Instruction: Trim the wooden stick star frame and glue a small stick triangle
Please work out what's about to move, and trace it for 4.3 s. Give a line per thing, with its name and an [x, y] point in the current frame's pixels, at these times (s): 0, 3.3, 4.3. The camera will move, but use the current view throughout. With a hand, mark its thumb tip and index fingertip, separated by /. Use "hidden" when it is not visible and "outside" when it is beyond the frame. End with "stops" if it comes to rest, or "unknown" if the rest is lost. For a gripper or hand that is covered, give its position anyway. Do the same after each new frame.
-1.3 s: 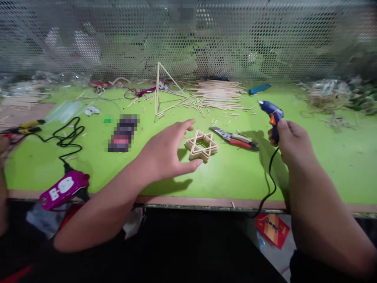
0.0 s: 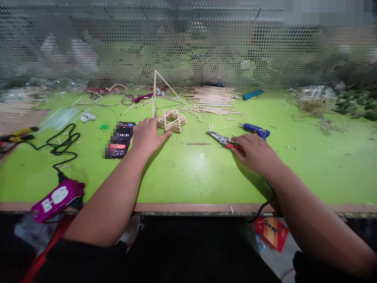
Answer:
thin wooden stick: hidden [200, 77] [186, 140]
thin wooden stick: hidden [204, 80] [189, 144]
thin wooden stick: hidden [203, 82] [182, 138]
left hand: [172, 132]/[159, 119] [183, 141]/[184, 135] [198, 147]/[202, 139]
right hand: [233, 149]/[231, 142] [211, 88]/[216, 86] [205, 146]/[202, 149]

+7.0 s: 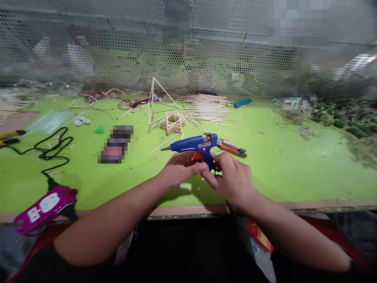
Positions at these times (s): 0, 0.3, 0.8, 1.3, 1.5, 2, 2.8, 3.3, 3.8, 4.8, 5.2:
blue hot glue gun: [197, 147] [188, 142] [187, 138] [185, 138] [185, 137] [184, 136] [185, 136] [185, 135] [185, 135] [188, 142] [190, 145]
translucent glue stick: hidden hidden hidden hidden hidden hidden [218, 74] [225, 88] [220, 112] [218, 144] [219, 146]
left hand: [209, 165]/[208, 158] [199, 150]/[201, 150] [196, 144]/[192, 151] [191, 140]/[190, 148] [191, 140]/[189, 147] [190, 139]/[190, 147] [192, 141]/[190, 147] [192, 142]/[190, 147] [191, 142]/[192, 146] [199, 152]/[199, 152] [201, 156]/[200, 157]
right hand: [202, 165]/[208, 161] [211, 157]/[213, 159] [211, 112]/[210, 112] [203, 115]/[201, 116] [202, 113]/[202, 114] [202, 114]/[204, 116] [213, 80]/[214, 82] [218, 93]/[224, 94] [217, 117]/[218, 117] [223, 149]/[216, 142] [223, 149]/[217, 148]

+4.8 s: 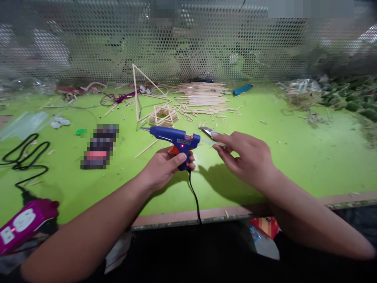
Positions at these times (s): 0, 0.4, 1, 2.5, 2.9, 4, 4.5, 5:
blue hot glue gun: [178, 141] [180, 144] [182, 146] [179, 144] [234, 126] [260, 131] stops
translucent glue stick: [212, 143] [213, 145] [213, 147] [212, 137] [256, 125] hidden [281, 136] [281, 136]
left hand: [188, 155]/[190, 152] [191, 159]/[192, 158] [190, 161]/[192, 159] [192, 156]/[194, 151] [204, 181]/[204, 178] unknown
right hand: [218, 148]/[209, 141] [218, 148]/[210, 148] [213, 149]/[204, 149] [185, 169]/[189, 169] [237, 143]/[235, 149] [256, 134]/[275, 149] [223, 145]/[225, 144] [228, 145]/[229, 144]

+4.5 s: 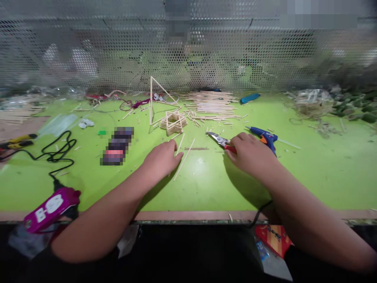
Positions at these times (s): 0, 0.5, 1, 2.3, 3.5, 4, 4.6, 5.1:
red-handled pruning shears: [226, 144] [228, 144] [235, 131] [220, 152] [220, 152] [217, 152] [222, 149] [221, 149]
thin wooden stick: [180, 145] [182, 144] [182, 134] [186, 141] [191, 140] [192, 140] [185, 136] [189, 148]
thin wooden stick: [184, 159] [184, 159] [184, 159] [184, 159] [184, 159] [184, 159] [184, 159] [191, 151]
left hand: [183, 153]/[177, 151] [176, 152]/[175, 154] [180, 139]/[178, 142] [190, 146]/[187, 149] [189, 147]/[192, 151] [188, 146]/[192, 149] [185, 142]/[187, 146] [183, 157]/[181, 159]
right hand: [229, 149]/[231, 149] [234, 150]/[235, 150] [231, 137]/[235, 146] [217, 160]/[215, 163] [215, 159]/[221, 163] [211, 157]/[223, 165] [216, 154]/[224, 158] [216, 155]/[223, 156]

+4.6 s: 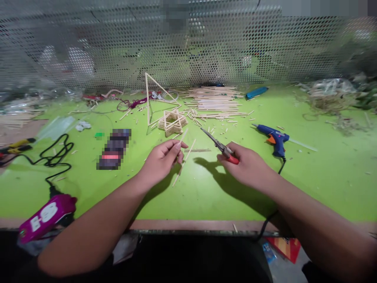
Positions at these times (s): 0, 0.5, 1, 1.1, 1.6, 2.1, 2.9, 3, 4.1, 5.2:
thin wooden stick: [182, 140] [188, 152] [170, 136] [172, 138] [174, 141] [176, 142] [176, 146] [176, 147] [176, 137] [164, 139]
thin wooden stick: [184, 162] [190, 155] [185, 133] [188, 136] [193, 139] [195, 140] [195, 143] [194, 143] [178, 153] [186, 162]
left hand: [183, 145]/[186, 149] [183, 160]/[181, 162] [180, 145]/[180, 142] [182, 146]/[183, 142] [185, 150]/[187, 147] [188, 152]/[188, 149] [189, 154]/[190, 152] [188, 154]/[190, 153] [184, 142]/[188, 146] [169, 135]/[175, 141]
right hand: [219, 158]/[228, 161] [219, 158]/[227, 160] [220, 159]/[228, 160] [219, 161]/[226, 161] [217, 162]/[225, 164] [217, 163]/[226, 166] [221, 164]/[231, 168] [221, 164]/[230, 169] [219, 158]/[226, 163] [218, 159]/[226, 164]

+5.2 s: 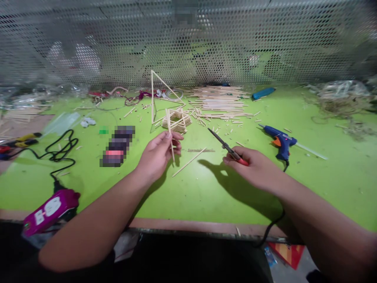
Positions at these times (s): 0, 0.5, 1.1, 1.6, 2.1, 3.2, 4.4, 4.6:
red-handled pruning shears: [233, 153] [233, 154] [234, 155] [230, 157] stops
thin wooden stick: [171, 138] [192, 152] [192, 152] [192, 152] [192, 152] hidden hidden hidden
thin wooden stick: hidden hidden [180, 140] [193, 142] [197, 146] stops
left hand: [174, 133]/[179, 140] [180, 145]/[181, 138] [176, 147]/[174, 148] [192, 149]/[196, 149] [195, 153]/[196, 154] [198, 155]/[197, 155] stops
right hand: [223, 160]/[231, 166] [223, 159]/[231, 166] [221, 158]/[234, 165] [219, 163]/[234, 167] [218, 164]/[234, 167] stops

